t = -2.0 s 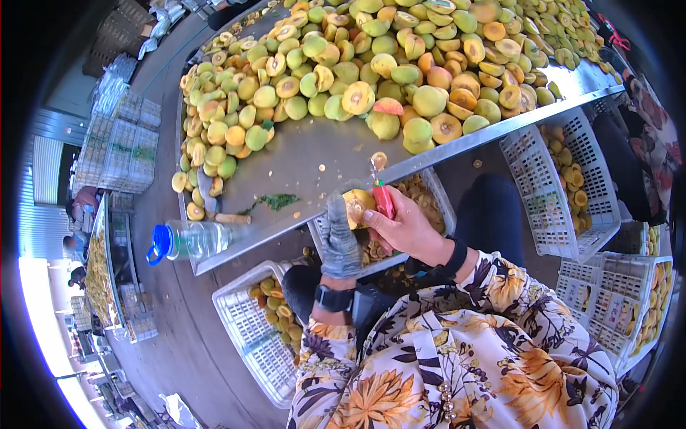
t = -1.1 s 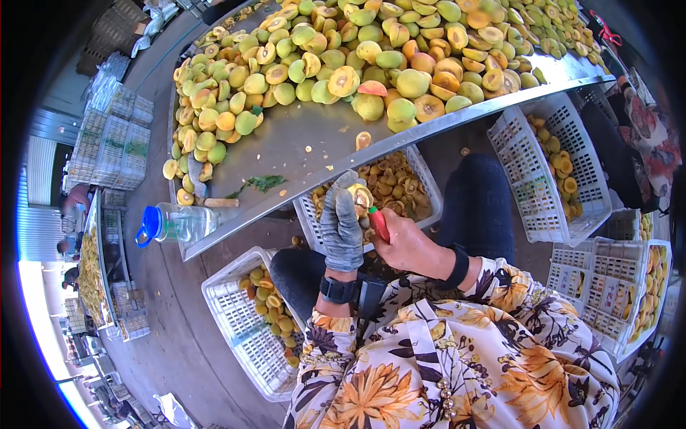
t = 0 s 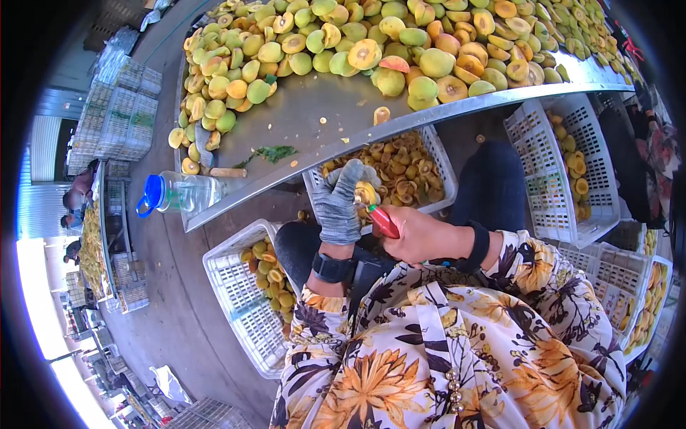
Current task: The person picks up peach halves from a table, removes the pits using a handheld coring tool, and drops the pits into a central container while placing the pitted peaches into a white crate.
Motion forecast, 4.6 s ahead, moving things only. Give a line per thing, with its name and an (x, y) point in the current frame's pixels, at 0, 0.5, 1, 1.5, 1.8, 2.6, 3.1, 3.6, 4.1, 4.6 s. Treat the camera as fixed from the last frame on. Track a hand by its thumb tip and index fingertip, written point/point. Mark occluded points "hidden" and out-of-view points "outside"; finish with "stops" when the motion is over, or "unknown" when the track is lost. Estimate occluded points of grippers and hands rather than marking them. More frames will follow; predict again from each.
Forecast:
red-handled coring tool: (381, 219) (375, 217) (369, 227) (379, 174) (369, 195) (377, 196) (372, 204) (376, 198) (375, 213) (381, 220)
small yellow peach half: (364, 196) (356, 198) (352, 205) (328, 197) (358, 217) (367, 215) (378, 220) (343, 206) (350, 198) (362, 204)
left hand: (358, 166)/(361, 166) (344, 164)/(359, 172) (345, 172)/(354, 179) (282, 180)/(321, 170) (312, 169)/(357, 167) (353, 190)/(362, 184) (370, 201)/(373, 189) (309, 186)/(338, 181) (326, 180)/(342, 173) (339, 169)/(361, 178)
right hand: (384, 238)/(378, 228) (377, 244)/(371, 239) (377, 246)/(372, 231) (361, 198)/(371, 181) (361, 231)/(368, 203) (376, 205)/(372, 191) (377, 218)/(382, 209) (369, 222)/(378, 207) (373, 229)/(379, 209) (384, 235)/(384, 220)

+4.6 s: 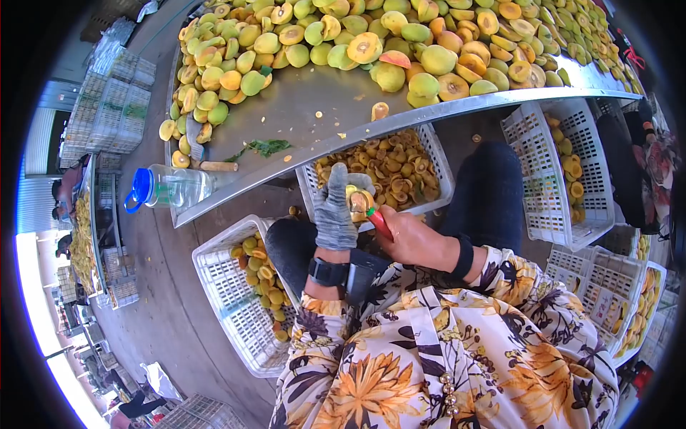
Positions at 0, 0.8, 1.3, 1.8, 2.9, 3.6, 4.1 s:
red-handled coring tool: (377, 220) (383, 210) (372, 216) (370, 212) (383, 187) (376, 216) (401, 182)
small yellow peach half: (359, 203) (371, 188) (352, 199) (353, 195) (326, 201) hidden hidden
peach pit with yellow flesh: hidden (370, 186) (352, 200) (353, 195) (367, 169) (353, 203) (368, 171)
left hand: (335, 166)/(358, 176) (343, 167)/(364, 167) (355, 161)/(356, 163) (340, 164)/(347, 162) (301, 175)/(325, 178) (330, 222)/(326, 192) (390, 173)/(377, 153)
right hand: (380, 236)/(381, 220) (379, 226)/(385, 210) (381, 231)/(376, 218) (372, 225)/(372, 215) (380, 212)/(377, 203) (388, 221)/(391, 214) (416, 197)/(418, 186)

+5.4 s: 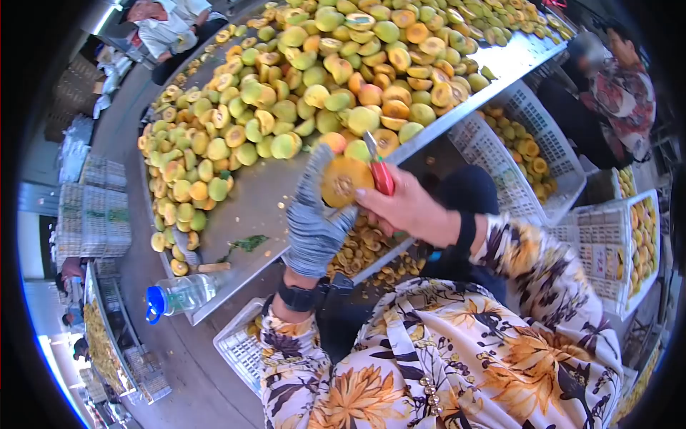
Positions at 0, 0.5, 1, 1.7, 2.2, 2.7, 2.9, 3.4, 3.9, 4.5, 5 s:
red-handled coring tool: (379, 172) (342, 160) (310, 212) (331, 241) (337, 253) (340, 237) (343, 238) (337, 247) (338, 261) (337, 224) (337, 242)
large yellow peach half: (346, 182) (333, 183) (294, 226) (310, 226) (320, 241) (321, 224) (324, 224) (320, 241) (326, 250) (333, 245) (317, 239)
large peach pit with yellow flesh: (344, 186) (318, 197) (286, 236) (303, 232) (312, 245) (316, 229) (320, 228) (314, 244) hidden hidden (314, 240)
left hand: (356, 203)/(325, 153) (347, 214)/(282, 155) (248, 238)/(278, 218) (278, 235)/(282, 216) (296, 229)/(306, 220) (289, 228)/(298, 211) (298, 227)/(303, 209) (300, 225)/(310, 217) (312, 231)/(319, 226) (290, 225)/(318, 220) (280, 239)/(297, 227)
right hand: (357, 193)/(362, 187) (329, 204)/(356, 186) (302, 234)/(307, 207) (335, 257)/(333, 237) (348, 263)/(348, 251) (347, 251)/(344, 235) (349, 253)/(348, 237) (349, 257)/(345, 245) (346, 277)/(345, 266) (330, 247)/(330, 226) (339, 257)/(340, 239)

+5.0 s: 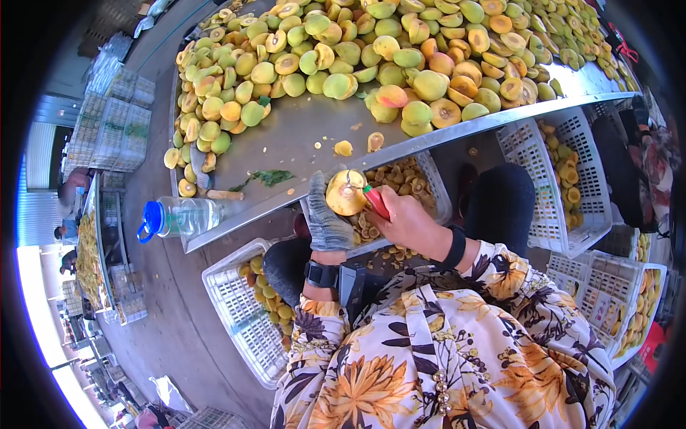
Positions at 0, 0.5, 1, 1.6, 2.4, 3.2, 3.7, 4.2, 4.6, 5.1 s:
red-handled coring tool: (374, 198) (390, 195) (396, 180) (385, 198) (384, 216) (356, 228) (354, 238) (351, 231) (344, 240) (338, 239)
large yellow peach half: (347, 192) (358, 190) (372, 194) (362, 184) (369, 193) (347, 212) (348, 218) (336, 216) (339, 212) (333, 220)
large peach pit with yellow flesh: (347, 191) (357, 191) (360, 188) (363, 186) (366, 198) hidden hidden hidden hidden (355, 207)
left hand: (311, 179)/(332, 172) (324, 178)/(344, 170) (355, 176)/(363, 177) (340, 181)/(347, 170) (348, 173)/(364, 171) (333, 190)/(338, 190) (339, 197)/(350, 198) (316, 196)/(330, 189) (333, 196)/(335, 193) (313, 195)/(337, 194)
right hand: (372, 216)/(378, 196) (382, 210)/(391, 191) (380, 195)/(389, 173) (384, 214)/(389, 200) (388, 230)/(390, 216) (362, 241)/(361, 234) (359, 255)/(355, 248) (355, 255)/(352, 247) (344, 262)/(343, 255) (346, 263)/(342, 258)

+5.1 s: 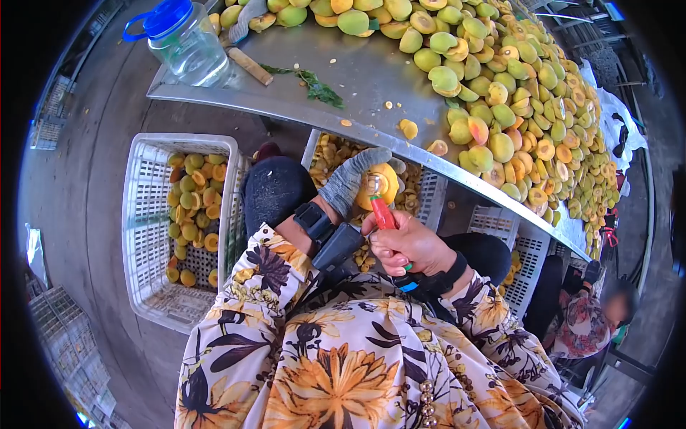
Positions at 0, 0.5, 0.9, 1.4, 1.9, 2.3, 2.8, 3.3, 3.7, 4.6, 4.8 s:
red-handled coring tool: (382, 212) (381, 213) (461, 203) (423, 216) (461, 223) (501, 239) (485, 200) (467, 204) (438, 218) (429, 229) (428, 228)
large yellow peach half: (376, 187) (378, 185) (368, 179) (297, 189) hidden hidden hidden hidden hidden hidden hidden
red-blushed orange peach half: (478, 130) (478, 130) (478, 130) (478, 130) (478, 130) (483, 128) (469, 186) (409, 181) (444, 197) (464, 207) (468, 209)
large peach pit with yellow flesh: (375, 184) (376, 184) (397, 144) (393, 113) stops
left hand: (383, 150)/(396, 166) (379, 150)/(389, 157) (367, 143)/(377, 151) (267, 151)/(294, 144) (427, 111)/(424, 78) (482, 140)/(494, 127) (468, 167)/(463, 173) (406, 160)/(406, 158) (446, 176)/(442, 169) (471, 195)/(462, 184) (475, 198)/(468, 186)
right hand: (376, 242)/(368, 233) (374, 240)/(367, 231) (437, 230)/(435, 214) (406, 235)/(416, 210) (450, 237)/(461, 215) (488, 247)/(498, 231) (475, 200)/(471, 192) (453, 215)/(468, 202) (428, 229)/(438, 224) (419, 241)/(433, 233) (418, 241)/(430, 232)

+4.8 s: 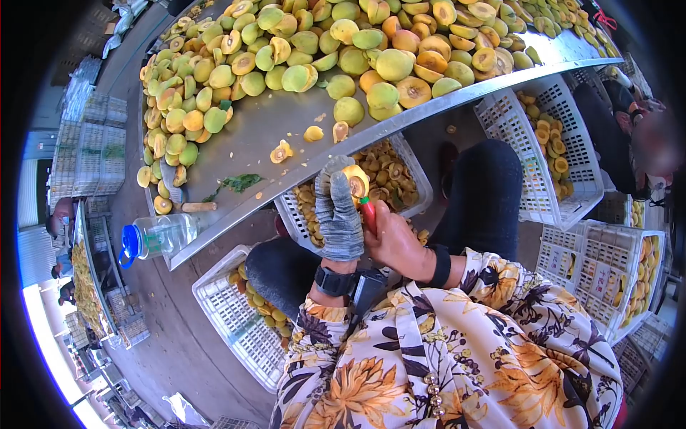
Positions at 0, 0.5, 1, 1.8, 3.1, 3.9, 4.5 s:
red-handled coring tool: (368, 212) (358, 222) (348, 229) (380, 211) (377, 192) (365, 192) (355, 206)
red-blushed orange peach half: (355, 184) (337, 208) (333, 206) hidden hidden hidden hidden
yellow-green peach half: (347, 112) (347, 112) (347, 112) (347, 110) (364, 165) (352, 170) (339, 189)
left hand: (339, 178)/(342, 164) (340, 184)/(351, 184) (314, 176)/(335, 182) (349, 114)/(339, 94) (357, 157)/(356, 141) (342, 165)/(343, 147) (330, 167)/(339, 161)
right hand: (367, 230)/(373, 214) (366, 239)/(363, 229) (352, 258)/(342, 258) (382, 222)/(374, 200) (371, 211)/(382, 197) (365, 214)/(370, 196) (365, 225)/(364, 213)

